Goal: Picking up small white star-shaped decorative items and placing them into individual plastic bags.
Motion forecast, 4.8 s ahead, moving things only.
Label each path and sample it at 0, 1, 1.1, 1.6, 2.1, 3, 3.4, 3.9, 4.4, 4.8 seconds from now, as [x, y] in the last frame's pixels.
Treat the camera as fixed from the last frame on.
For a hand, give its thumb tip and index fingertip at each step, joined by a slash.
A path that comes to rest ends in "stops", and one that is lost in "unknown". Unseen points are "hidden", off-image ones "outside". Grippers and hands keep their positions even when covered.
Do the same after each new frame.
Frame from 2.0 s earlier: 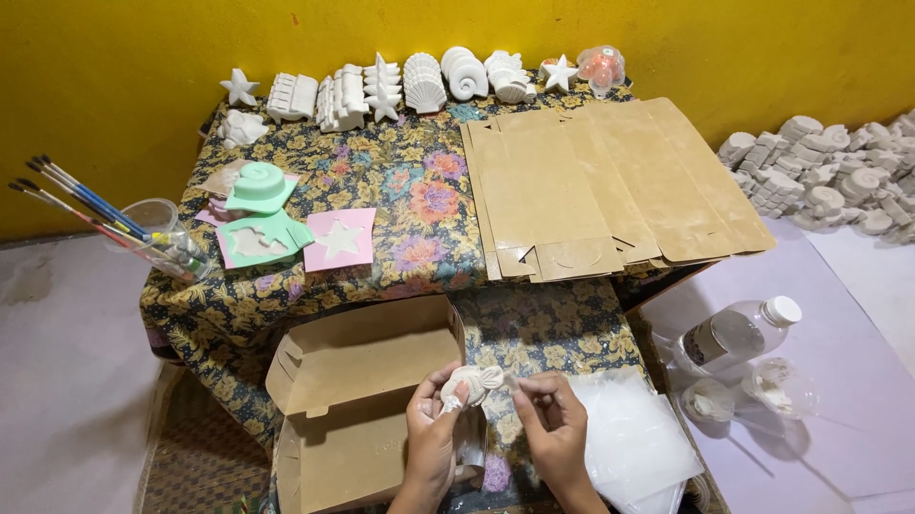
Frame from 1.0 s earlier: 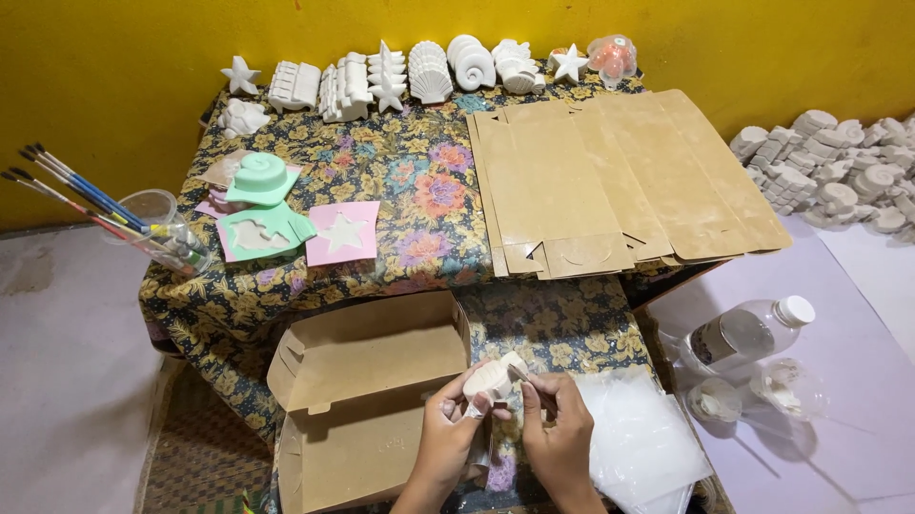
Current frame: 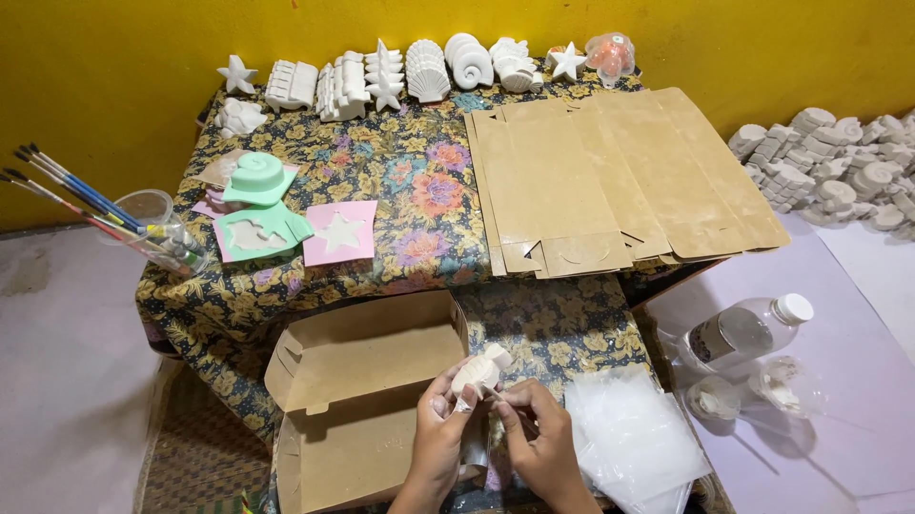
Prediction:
white plaster fish figure: [480, 373] [485, 376] [488, 375] [490, 380] [490, 381] [498, 388] [489, 381] [488, 383] stops
flat wooden craft stick: [503, 401] [530, 390] [523, 391] [520, 392] [535, 387] [556, 393] [513, 400] [528, 385] stops
left hand: [472, 385]/[472, 359] [478, 391]/[478, 364] [481, 394]/[481, 363] [484, 397]/[482, 366] [485, 398]/[484, 367] [506, 409]/[494, 379] [501, 404]/[485, 369] [499, 402]/[485, 372] [506, 407]/[495, 376] [506, 405]/[492, 373]
right hand: [501, 405]/[502, 408] [525, 393]/[529, 395] [518, 396]/[521, 396] [516, 398]/[518, 399] [531, 392]/[533, 391] [537, 385]/[535, 367] [511, 404]/[517, 416] [526, 390]/[537, 412] [530, 388]/[527, 399] [527, 388]/[532, 411]

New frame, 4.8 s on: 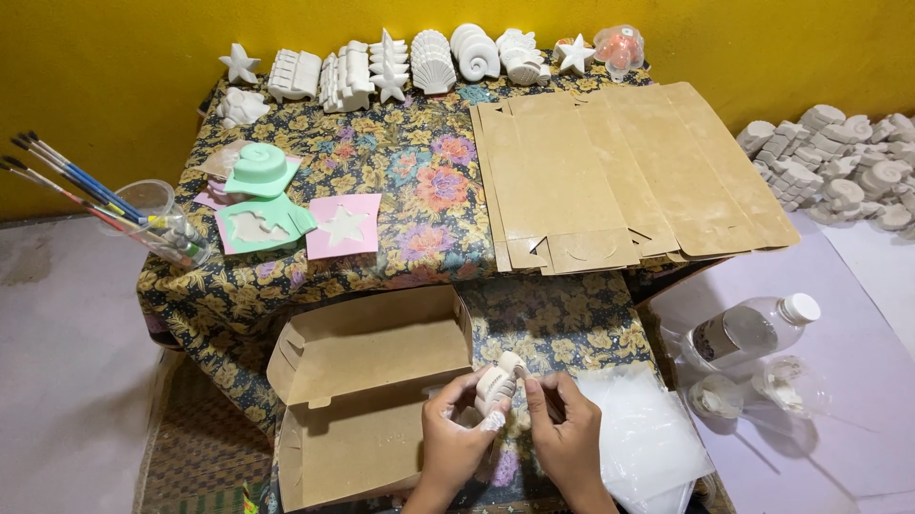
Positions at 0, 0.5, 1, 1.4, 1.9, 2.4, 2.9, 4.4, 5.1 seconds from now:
white plaster fish figure: [497, 383] [496, 382] [489, 374] [482, 372] [476, 377] [474, 378] [481, 391] [492, 399] [497, 381]
flat wooden craft stick: [532, 380] [516, 395] [522, 391] [512, 399] [512, 411] [511, 410] [546, 406] [530, 379] [520, 388]
left hand: [509, 402]/[495, 370] [510, 404]/[494, 366] [498, 395]/[480, 364] [472, 380]/[473, 351] [476, 390]/[476, 380] [472, 387]/[474, 379] [485, 400]/[465, 378] [486, 394]/[502, 388] [506, 404]/[506, 377]
right hand: [530, 385]/[535, 408] [514, 398]/[521, 416] [519, 396]/[528, 414] [509, 404]/[509, 408] [510, 416]/[524, 431] [507, 416]/[516, 423] [501, 417]/[520, 380] [530, 382]/[528, 396] [522, 396]/[525, 394]

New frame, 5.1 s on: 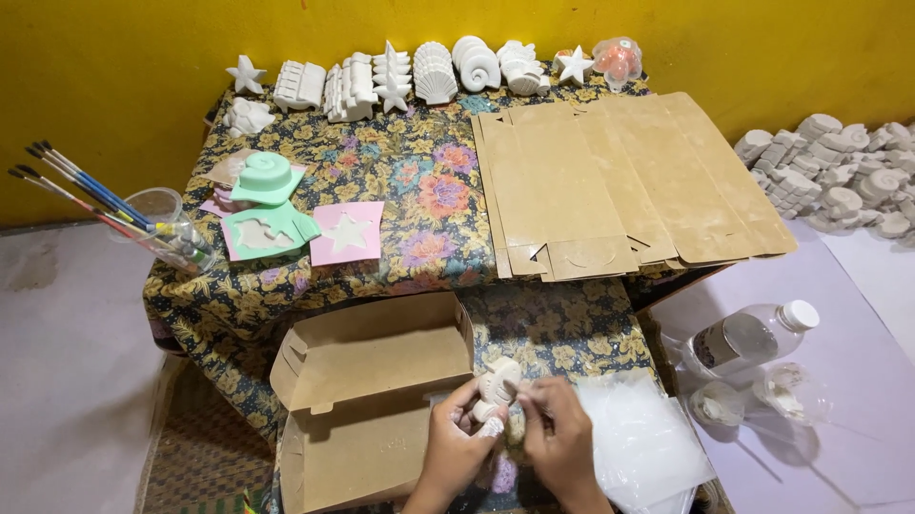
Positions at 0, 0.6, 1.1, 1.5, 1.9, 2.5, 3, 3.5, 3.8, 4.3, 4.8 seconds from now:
white plaster fish figure: [497, 385] [507, 391] [507, 389] [507, 388] [505, 387] [501, 382] [512, 387] [520, 393] [505, 379] [493, 365] [509, 378]
flat wooden craft stick: [520, 393] [531, 388] [537, 386] [524, 409] [521, 404] [522, 386] [544, 374] [569, 402] [556, 387] [497, 405] [529, 385]
left hand: [507, 408]/[507, 381] [515, 416]/[512, 381] [513, 413]/[514, 387] [513, 414]/[511, 384] [513, 411]/[508, 380] [495, 411]/[494, 370] [496, 424]/[505, 380] [498, 416]/[504, 369] [496, 399]/[488, 368] [490, 391]/[478, 357] [504, 405]/[495, 368]
right hand: [523, 400]/[526, 399] [533, 393]/[545, 406] [535, 391]/[541, 403] [520, 406]/[531, 418] [526, 402]/[534, 414] [528, 395]/[534, 400] [544, 382]/[546, 384] [534, 402]/[536, 361] [536, 383]/[551, 366] [500, 416]/[503, 421] [529, 400]/[531, 412]

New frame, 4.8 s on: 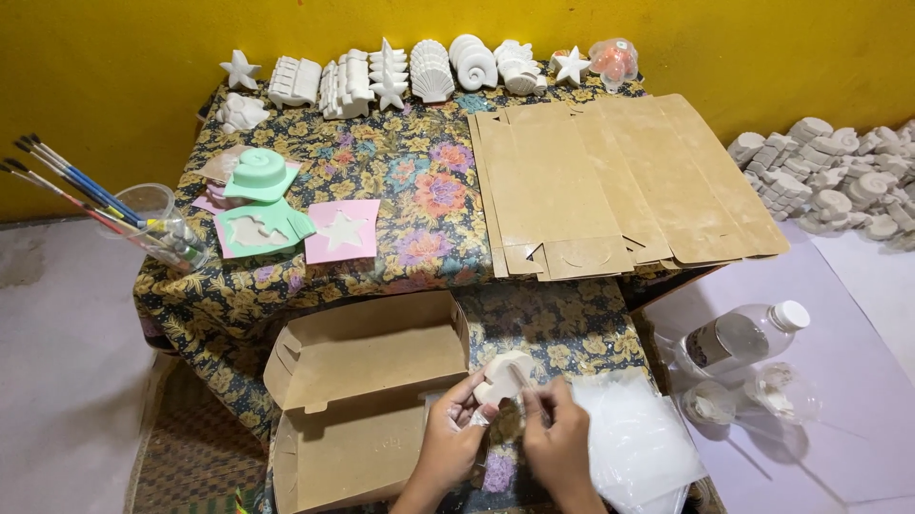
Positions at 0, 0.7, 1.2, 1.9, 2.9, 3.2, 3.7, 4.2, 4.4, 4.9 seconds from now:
white plaster fish figure: [505, 377] [504, 375] [503, 373] [504, 372] [508, 377] [507, 375] [502, 376] [498, 385] [496, 390] [543, 381]
flat wooden craft stick: [525, 384] [498, 403] [510, 398] [497, 404] [535, 374] [517, 386] [557, 357] [557, 365] [565, 347] [565, 347]
left hand: [500, 405]/[491, 367] [498, 402]/[490, 366] [498, 401]/[486, 363] [484, 390]/[489, 362] [488, 395]/[490, 371] [485, 395]/[487, 369] [470, 384]/[482, 363] [465, 379]/[484, 367] [467, 379]/[490, 370] [484, 396]/[508, 409]
right hand: [524, 399]/[527, 411] [501, 410]/[510, 425] [507, 404]/[516, 421] [497, 413]/[509, 432] [536, 386]/[537, 406] [519, 396]/[518, 412] [556, 377]/[549, 386] [552, 398]/[566, 317] [528, 412]/[499, 371] [558, 368]/[542, 374]

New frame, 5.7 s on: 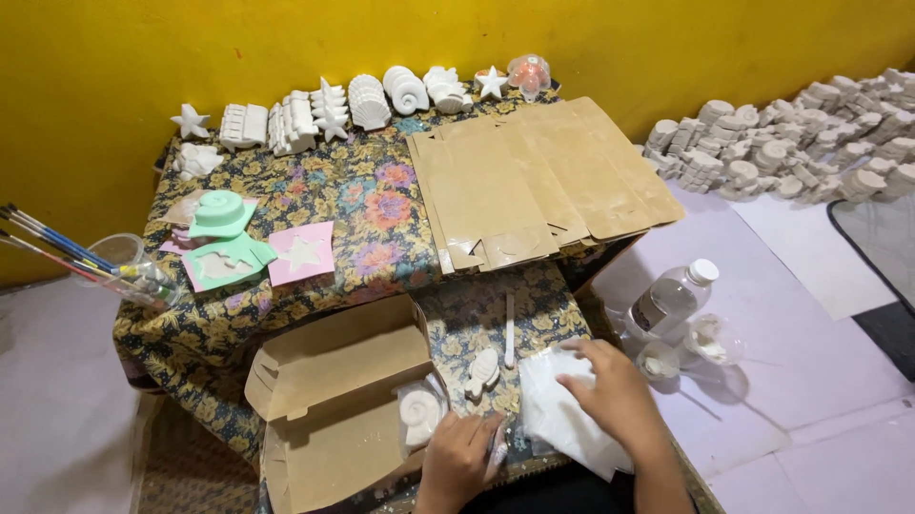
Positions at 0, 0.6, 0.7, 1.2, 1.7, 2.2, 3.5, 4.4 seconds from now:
clear plastic bag: [569, 404] [569, 404] [576, 408] [548, 444] [476, 379] [433, 380] [413, 383] [428, 376]
left hand: [497, 431]/[499, 415] [563, 439]/[551, 390] [578, 450]/[545, 376] [546, 449]/[520, 392] [405, 389]/[413, 378] [522, 435]/[448, 350] [432, 394]/[415, 372] [427, 377]/[429, 365]
right hand: [563, 380]/[558, 352] [575, 400]/[587, 397] [583, 400]/[597, 394] [520, 400]/[511, 404] [531, 329]/[535, 352] [506, 329]/[513, 352] [474, 352]/[469, 346] [487, 361]/[481, 344]

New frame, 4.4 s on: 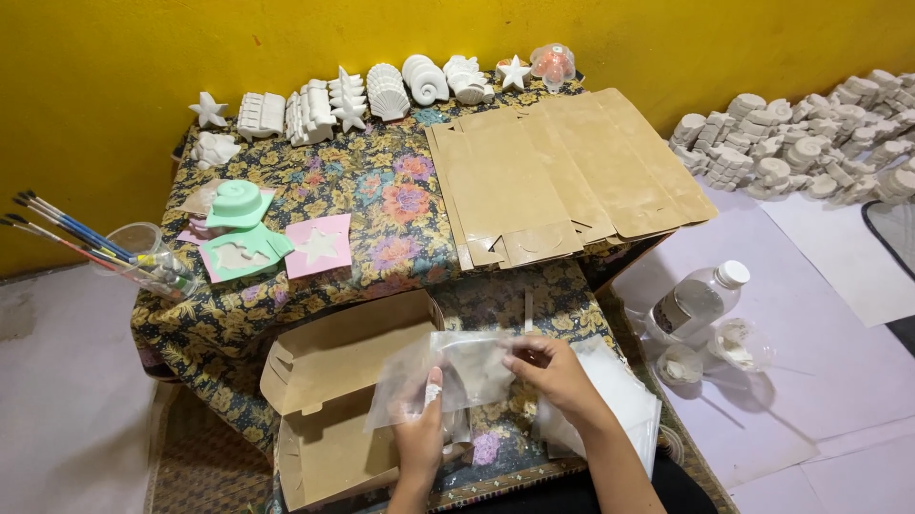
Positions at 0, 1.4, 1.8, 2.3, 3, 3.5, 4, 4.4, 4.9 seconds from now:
white plaster fish figure: [499, 367] [496, 349] [498, 343] [478, 370] [456, 368] [480, 348] [505, 361] [498, 363] [472, 371]
clear plastic bag: [440, 374] [426, 363] [429, 365] [431, 372] [432, 379] [453, 358] [453, 394] [461, 409] [469, 414]
left hand: [439, 375]/[442, 363] [423, 375]/[425, 378] [431, 376]/[426, 375] [452, 383]/[456, 383] [471, 392]/[458, 389] [419, 381]/[464, 368] [359, 375]/[449, 343] [370, 373]/[467, 354] [459, 384]/[462, 364]
right hand: [502, 362]/[496, 344] [491, 368]/[493, 337] [504, 353]/[516, 322] [492, 370]/[503, 314] [474, 372]/[480, 348] [494, 352]/[496, 374] [516, 350]/[513, 374] [512, 340]/[509, 343] [498, 353]/[493, 340]

